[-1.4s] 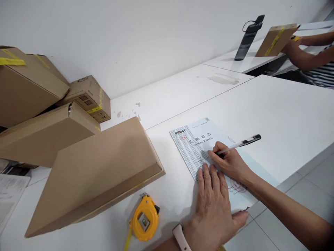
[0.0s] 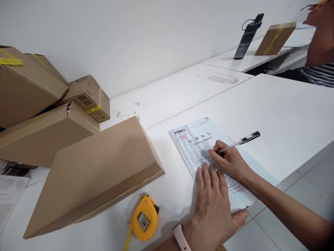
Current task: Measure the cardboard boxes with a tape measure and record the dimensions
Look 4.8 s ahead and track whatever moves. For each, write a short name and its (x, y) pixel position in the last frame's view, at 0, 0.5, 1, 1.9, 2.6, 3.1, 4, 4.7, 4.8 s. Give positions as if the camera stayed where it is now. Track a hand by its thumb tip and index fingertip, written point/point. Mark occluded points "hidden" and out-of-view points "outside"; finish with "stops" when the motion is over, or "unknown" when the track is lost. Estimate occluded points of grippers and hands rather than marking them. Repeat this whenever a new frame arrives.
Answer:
black and white pen: (237, 143) (238, 143) (239, 143) (211, 209) stops
yellow tape measure: (144, 220) (144, 220) (144, 220) (150, 219) outside (4, 202) (11, 197) outside outside
left hand: (249, 208)/(219, 169) (249, 208)/(220, 169) (248, 208)/(219, 170) (157, 226)/(143, 200) outside outside/(14, 180) outside/(24, 174) unknown
right hand: (208, 150)/(217, 156) (208, 150)/(217, 156) (209, 148)/(217, 154) (205, 170)/(199, 165) (150, 148)/(167, 159) (134, 132)/(148, 137) (135, 132)/(148, 140) (89, 134)/(107, 133) (90, 135)/(109, 133)

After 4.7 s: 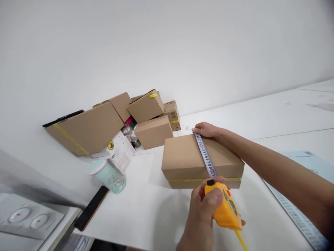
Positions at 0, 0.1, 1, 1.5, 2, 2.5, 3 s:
yellow tape measure: (223, 205) (223, 202) (190, 217) (163, 192) (207, 226) (225, 234) (226, 234)
flat cardboard box with yellow tape: (201, 161) (201, 161) (201, 161) (206, 161) (214, 150) stops
left hand: (222, 191)/(226, 183) (220, 186)/(225, 180) (189, 218)/(183, 183) (152, 188)/(161, 174) (207, 232)/(204, 197) outside/(222, 211) outside/(227, 213)
right hand: (188, 132)/(197, 134) (188, 133)/(197, 135) (215, 119)/(212, 123) (243, 159)/(235, 146) (228, 124)/(226, 129) (226, 129)/(206, 123) (222, 129)/(203, 127)

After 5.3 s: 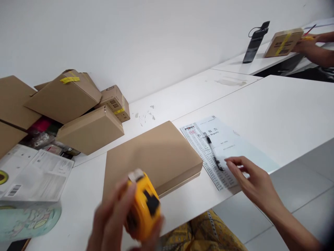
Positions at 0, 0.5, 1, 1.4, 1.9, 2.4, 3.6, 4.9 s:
black and white pen: (214, 153) (216, 149) (243, 138) (239, 144) (241, 136) (240, 137) stops
yellow tape measure: (141, 206) (135, 165) (130, 157) stops
left hand: (147, 203)/(134, 182) (143, 162)/(137, 148) (250, 193)/(236, 169) (246, 186)/(224, 158) stops
right hand: (229, 164)/(226, 164) (214, 145)/(206, 144) (232, 126)/(220, 131) (212, 139)/(212, 139) (213, 140)/(218, 147) (214, 144)/(222, 150) stops

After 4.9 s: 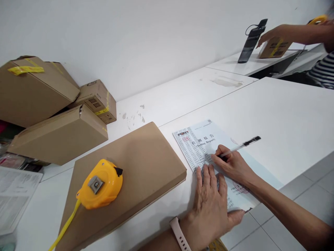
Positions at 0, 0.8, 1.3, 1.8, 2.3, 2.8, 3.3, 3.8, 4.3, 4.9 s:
black and white pen: (238, 148) (239, 148) (239, 147) (239, 147) (239, 146) (233, 163) (216, 170) stops
yellow tape measure: (100, 185) (100, 185) (100, 185) (100, 185) (100, 185) (100, 185) (104, 183) (123, 235) (80, 228) (42, 212)
left hand: (247, 211)/(220, 173) (247, 211)/(220, 174) (248, 211)/(221, 173) (247, 211)/(220, 173) (247, 210)/(220, 173) (246, 210)/(221, 173) (123, 199)/(91, 186) unknown
right hand: (211, 155)/(219, 161) (211, 154)/(220, 160) (212, 154)/(220, 160) (211, 153)/(221, 159) (212, 154)/(221, 159) (219, 148)/(211, 144) (222, 146)/(214, 138) (203, 201)/(181, 188) (144, 195)/(171, 199) (158, 138)/(171, 147)

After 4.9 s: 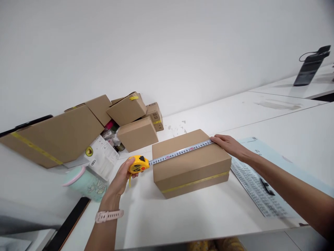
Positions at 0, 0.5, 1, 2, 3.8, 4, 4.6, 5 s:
yellow tape measure: (138, 165) (143, 162) (142, 161) (218, 197) hidden (152, 219) (155, 195) (210, 216)
flat cardboard box with yellow tape: (191, 163) (191, 163) (191, 163) (191, 163) (191, 163) (191, 163) (194, 153) (193, 148)
left hand: (136, 156)/(139, 162) (139, 152)/(145, 158) (138, 153)/(144, 159) (214, 188)/(219, 185) unknown
right hand: (209, 137)/(218, 145) (209, 138)/(209, 150) (209, 137)/(217, 148) (177, 135)/(183, 138) (210, 119)/(207, 124) (230, 141)/(219, 144) (207, 123)/(207, 128) (203, 125)/(194, 124)

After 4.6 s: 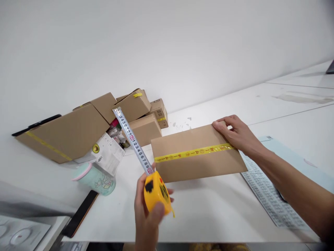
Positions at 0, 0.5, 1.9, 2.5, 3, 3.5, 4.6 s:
black and white pen: (280, 192) (280, 192) (280, 192) (280, 192) (280, 192) (279, 175) (329, 173)
yellow tape measure: (157, 195) (213, 219) (208, 230) (216, 227) (222, 225) (204, 190) (200, 188)
flat cardboard box with yellow tape: (198, 153) (197, 148) (196, 159) (185, 149) stops
left hand: (161, 198)/(154, 172) (226, 237)/(211, 197) (211, 227)/(208, 210) unknown
right hand: (213, 122)/(214, 127) (209, 123)/(199, 123) (202, 144)/(199, 132) (247, 146)/(237, 145) (255, 183)/(255, 187) (277, 161)/(262, 157) (272, 164)/(286, 175)

